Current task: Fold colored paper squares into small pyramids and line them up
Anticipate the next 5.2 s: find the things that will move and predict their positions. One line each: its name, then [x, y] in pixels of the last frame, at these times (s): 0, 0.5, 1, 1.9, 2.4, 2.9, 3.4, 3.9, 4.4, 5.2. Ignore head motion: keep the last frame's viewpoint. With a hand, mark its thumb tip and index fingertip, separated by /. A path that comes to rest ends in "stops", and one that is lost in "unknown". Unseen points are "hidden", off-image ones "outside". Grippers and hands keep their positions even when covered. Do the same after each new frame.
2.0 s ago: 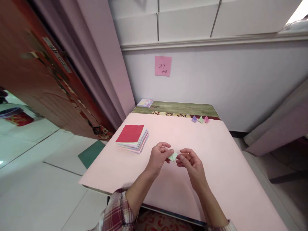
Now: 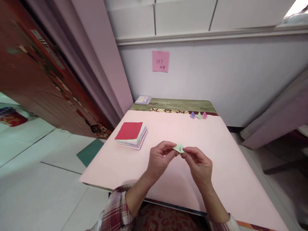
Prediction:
light green paper pyramid: [179, 149] [182, 152] [181, 152] [174, 148] [178, 150] [180, 154] [181, 152] [181, 153] [183, 156] [183, 151]
left hand: [178, 152]/[176, 147] [182, 154]/[179, 153] [182, 153]/[177, 154] [172, 145]/[170, 146] [177, 149]/[175, 151] [179, 154]/[177, 155] [177, 155]/[182, 154] [178, 169]/[188, 166] [180, 158]/[183, 158] [184, 152]/[182, 154]
right hand: [184, 154]/[185, 151] [186, 153]/[184, 154] [184, 153]/[188, 153] [183, 150]/[183, 151] [178, 150]/[177, 151] [178, 155]/[179, 157] [186, 149]/[181, 152] [184, 153]/[185, 155] [185, 157]/[183, 159] [185, 151]/[185, 154]

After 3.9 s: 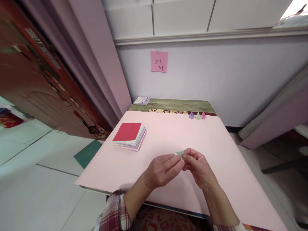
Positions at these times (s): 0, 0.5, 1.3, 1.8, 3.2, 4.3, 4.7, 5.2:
light green paper pyramid: [180, 154] [182, 157] [182, 153] [181, 152] [176, 117] [174, 127] stops
left hand: [177, 170]/[187, 167] [178, 159]/[182, 159] [183, 153]/[181, 156] [183, 151]/[181, 154] [176, 119]/[173, 118] [175, 127]/[173, 126] [173, 126]/[171, 124] [173, 125]/[170, 121]
right hand: [183, 154]/[184, 156] [184, 158]/[182, 160] [183, 153]/[184, 155] [184, 151]/[184, 154] [179, 117]/[177, 120] [176, 126]/[174, 126] [176, 127]/[177, 122] [178, 125]/[180, 121]

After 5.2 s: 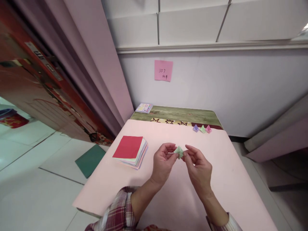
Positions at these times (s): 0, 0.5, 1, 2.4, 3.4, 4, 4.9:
light green paper pyramid: [179, 152] [179, 152] [178, 157] [176, 162] stops
left hand: [180, 154]/[175, 146] [180, 154]/[176, 148] [177, 158]/[177, 157] [173, 161]/[174, 161] [171, 160]/[172, 160] [173, 162]/[176, 163] [176, 164]/[174, 163]
right hand: [185, 154]/[186, 147] [185, 155]/[183, 150] [181, 158]/[180, 156] [183, 163]/[181, 162] [181, 159]/[181, 161] stops

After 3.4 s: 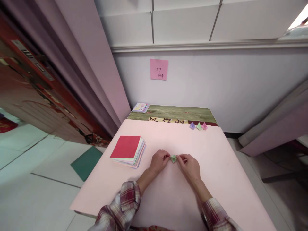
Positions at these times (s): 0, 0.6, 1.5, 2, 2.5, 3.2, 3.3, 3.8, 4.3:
left hand: [169, 157]/[170, 158] [171, 159]/[173, 161] [174, 161]/[172, 161] [173, 158]/[173, 159] stops

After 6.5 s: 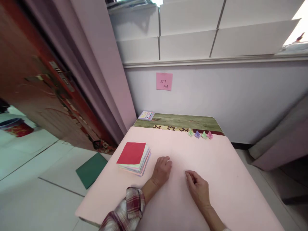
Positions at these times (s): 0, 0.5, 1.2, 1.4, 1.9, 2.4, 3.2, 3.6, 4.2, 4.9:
red paper square: [132, 153] [132, 153] [133, 152] [131, 152] [179, 166] [181, 175] [181, 168] [181, 169] [182, 172] [182, 163]
left hand: [170, 166]/[173, 165] [139, 163]/[139, 156] [135, 163]/[134, 160] [129, 157]/[128, 156] [177, 182]/[181, 182] [169, 188]/[175, 186] [171, 171]/[170, 167] [174, 179]/[182, 175] [175, 179]/[181, 176] [183, 165]/[183, 163]
right hand: [187, 175]/[186, 175] [189, 176]/[188, 175] [190, 176]/[189, 176] [190, 176]/[189, 175] [192, 179]/[198, 164] [195, 181]/[190, 175] [195, 175]/[197, 165] [194, 174]/[194, 165] [185, 170]/[193, 174] [192, 168]/[191, 165]

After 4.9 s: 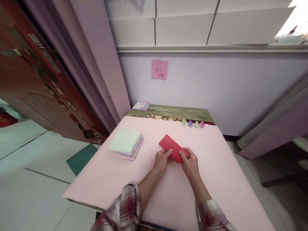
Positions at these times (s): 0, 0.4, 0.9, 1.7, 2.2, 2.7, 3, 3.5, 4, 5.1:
red paper square: [173, 148] [171, 149] [171, 150] [169, 149] [172, 150] [176, 155] [177, 152] [176, 153] [169, 146] [169, 149]
left hand: [172, 149]/[173, 148] [171, 150]/[171, 150] [171, 152]/[172, 151] [174, 155]/[173, 151] [175, 155]/[174, 153] [173, 156]/[172, 154] [172, 154]/[172, 154] [176, 158]/[175, 157] [171, 154]/[171, 151] [168, 150]/[168, 148]
right hand: [181, 151]/[181, 150] [181, 158]/[180, 151] [181, 159]/[181, 157] [181, 154]/[182, 150] [178, 156]/[177, 157] [179, 158]/[180, 160] [177, 157]/[178, 159] [180, 155]/[181, 157] [179, 156]/[178, 157] [186, 153]/[186, 146]

